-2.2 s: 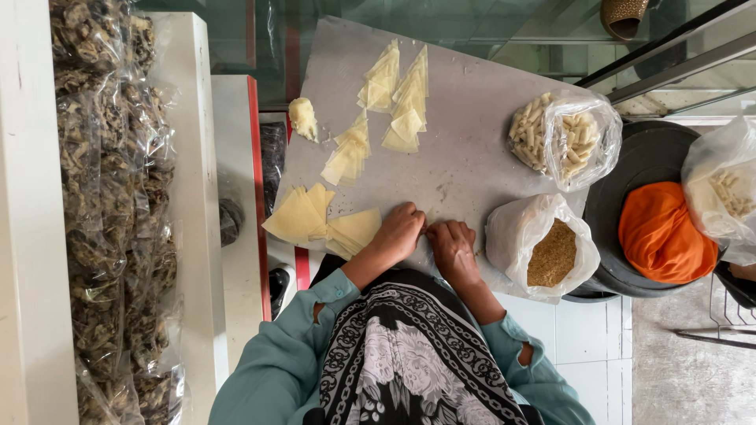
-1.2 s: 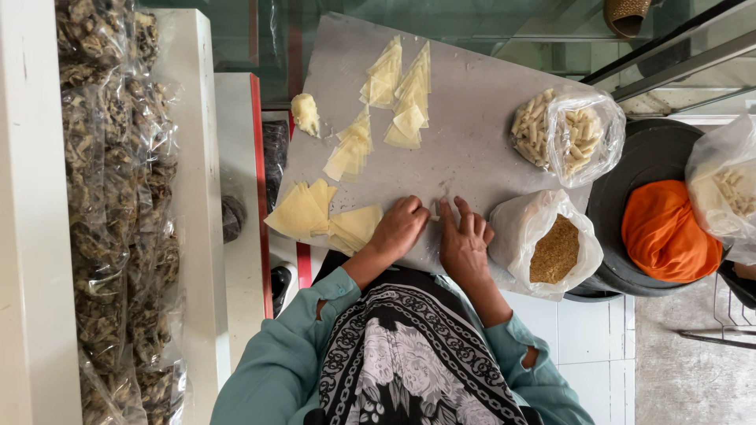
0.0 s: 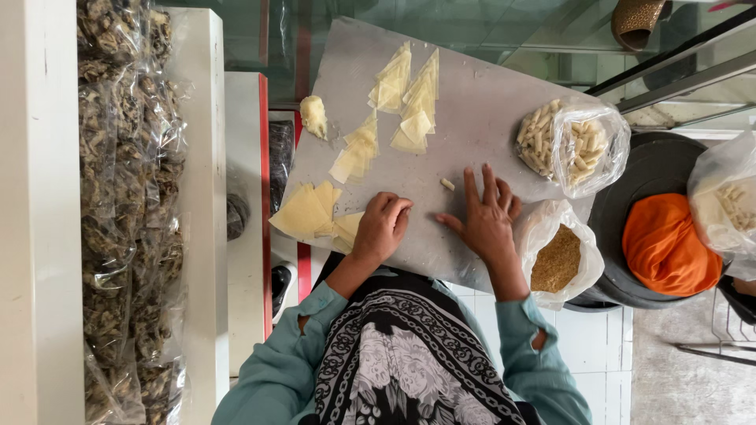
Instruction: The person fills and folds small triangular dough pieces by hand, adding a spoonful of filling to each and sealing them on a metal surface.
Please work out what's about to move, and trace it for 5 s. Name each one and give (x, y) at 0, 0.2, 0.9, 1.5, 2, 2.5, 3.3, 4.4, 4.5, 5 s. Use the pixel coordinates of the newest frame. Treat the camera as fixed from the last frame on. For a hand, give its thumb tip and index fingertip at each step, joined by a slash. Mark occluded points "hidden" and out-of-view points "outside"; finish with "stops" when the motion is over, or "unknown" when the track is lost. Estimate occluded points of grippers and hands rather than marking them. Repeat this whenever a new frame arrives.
thin triangular dough wrapper: hidden hidden hidden hidden (434, 139) (484, 152) (442, 224) (442, 224) (442, 224) (439, 214)
left hand: (406, 212)/(407, 205) (404, 212)/(405, 205) (406, 171)/(405, 163) (417, 140)/(410, 137) (423, 136)/(421, 139) (418, 148)/(418, 137) (432, 235)/(423, 229) (420, 243)/(424, 221) (417, 241)/(421, 221) (417, 235)/(419, 223)
right hand: (438, 218)/(469, 174) (456, 211)/(465, 183) (466, 189)/(466, 183) (509, 184)/(515, 173) (444, 140)/(449, 135) (498, 162)/(496, 163) (538, 260)/(545, 252) (535, 259)/(537, 257) (481, 251)/(484, 251) (434, 231)/(438, 227)

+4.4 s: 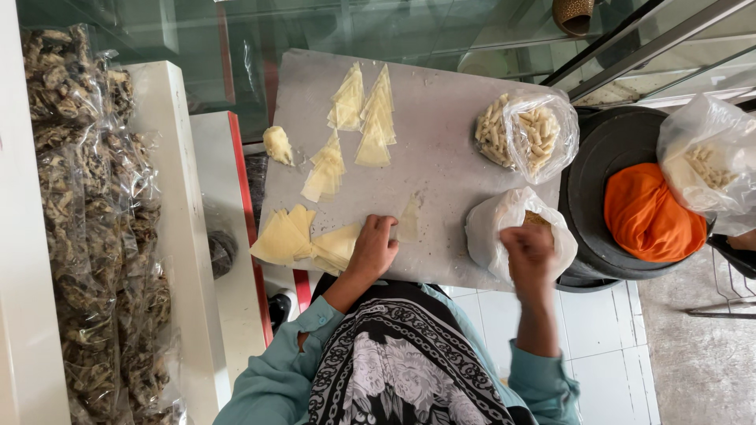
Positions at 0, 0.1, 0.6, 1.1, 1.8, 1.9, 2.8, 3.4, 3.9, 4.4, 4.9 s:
left hand: (394, 241)/(394, 220) (391, 240)/(391, 221) (390, 235)/(390, 222) (393, 235)/(392, 222) (399, 232)/(400, 223) (398, 231)/(400, 219) stops
right hand: (503, 236)/(504, 234) (451, 238)/(453, 237) (405, 227)/(407, 222) (410, 223)/(409, 218) (418, 238)/(415, 230) (418, 237)/(415, 229) (417, 234)/(416, 229) (412, 241)/(419, 229) (421, 241)/(413, 226) (428, 230)/(424, 224) (421, 229)/(426, 213)

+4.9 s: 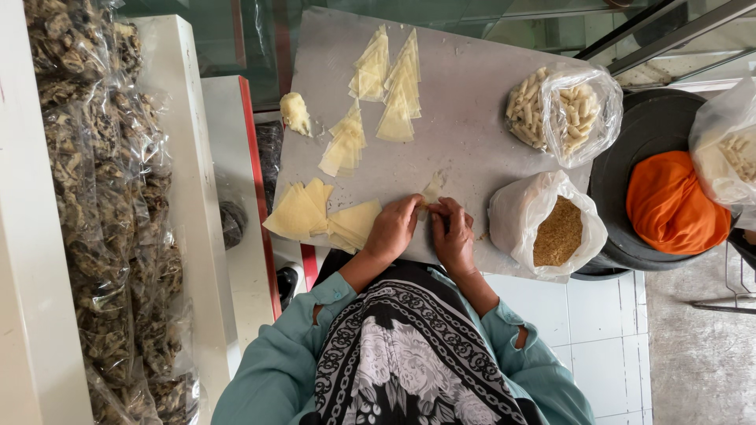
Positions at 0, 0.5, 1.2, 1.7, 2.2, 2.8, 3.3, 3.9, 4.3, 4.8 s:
right hand: (436, 215)/(443, 200) (431, 212)/(439, 193) (426, 220)/(427, 206) (429, 214)/(429, 203) (428, 215)/(429, 205) (425, 218)/(432, 205) (424, 220)/(427, 206) (431, 215)/(432, 206) (430, 212)/(432, 206) (426, 219)/(428, 211)

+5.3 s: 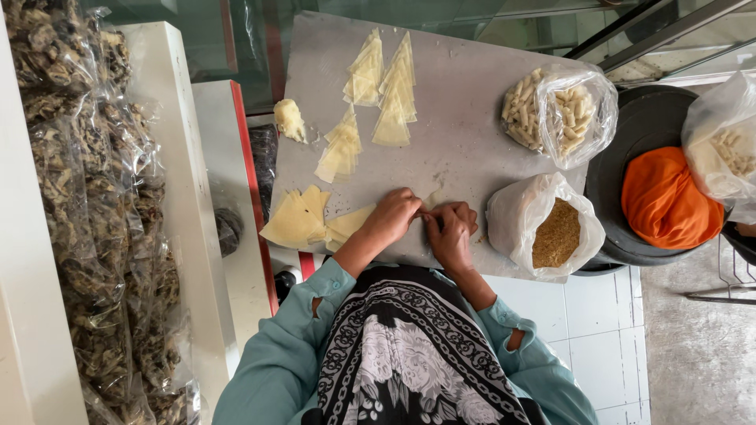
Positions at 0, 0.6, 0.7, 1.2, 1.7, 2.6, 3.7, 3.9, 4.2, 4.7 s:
thin triangular dough wrapper: (426, 205) (427, 203) (427, 202) (424, 205) (425, 205) (424, 213) (425, 175) (425, 168) (430, 165) (438, 161)
left hand: (416, 213)/(418, 210) (412, 211)/(415, 208) (414, 212)/(415, 208) (418, 204)/(418, 201) (416, 204)/(418, 200) (414, 216)/(415, 212) (392, 194)/(391, 187) (392, 197)/(390, 190) (391, 195)/(390, 189) (379, 156)/(373, 153)
right hand: (428, 218)/(431, 214) (425, 216)/(424, 212) (427, 215)/(426, 211) (427, 215)/(428, 209) (430, 213)/(429, 209) (433, 227)/(428, 217) (408, 221)/(431, 178) (408, 196)/(434, 155) (407, 209)/(436, 168) (447, 173)/(450, 158)

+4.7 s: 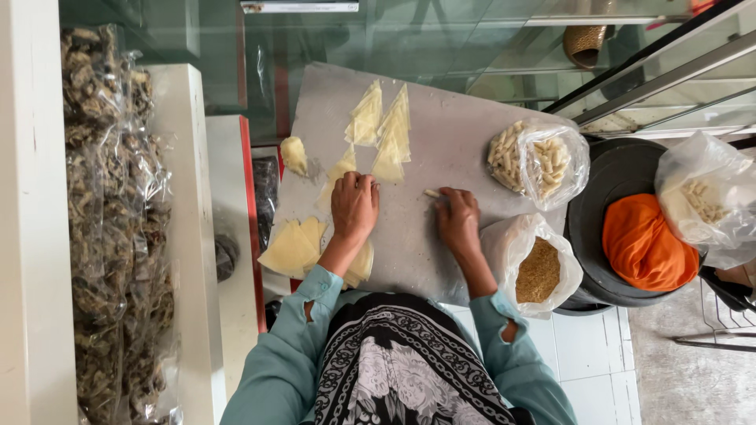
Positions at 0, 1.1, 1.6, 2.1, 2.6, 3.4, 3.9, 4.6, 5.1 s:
thin triangular dough wrapper: hidden hidden (382, 171) (412, 155) (436, 195) (416, 239) (416, 239) (416, 239) (411, 228)
left hand: (376, 187)/(372, 184) (379, 181)/(374, 176) (379, 175)/(372, 168) (381, 182)/(387, 169) (390, 184)/(391, 176) (403, 250)/(396, 244) (403, 245)/(398, 241) stops
right hand: (441, 204)/(443, 191) (568, 224)/(563, 215) (385, 199)/(392, 174) (419, 153)/(437, 140) (445, 204)/(445, 187) (527, 279)/(541, 263) (514, 269)/(518, 267) (475, 256)/(474, 258) (414, 248)/(409, 240)

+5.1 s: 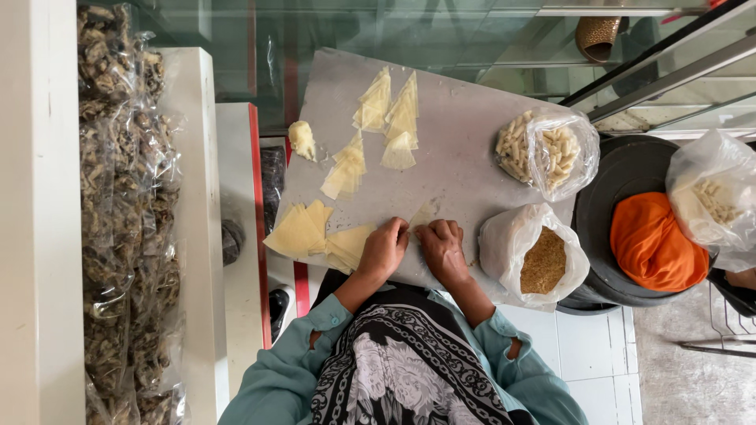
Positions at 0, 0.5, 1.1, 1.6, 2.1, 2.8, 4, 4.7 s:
right hand: (421, 238)/(417, 230) (424, 233)/(424, 227) (434, 241)/(435, 233) (432, 242)/(430, 235) (429, 233)/(426, 227) stops

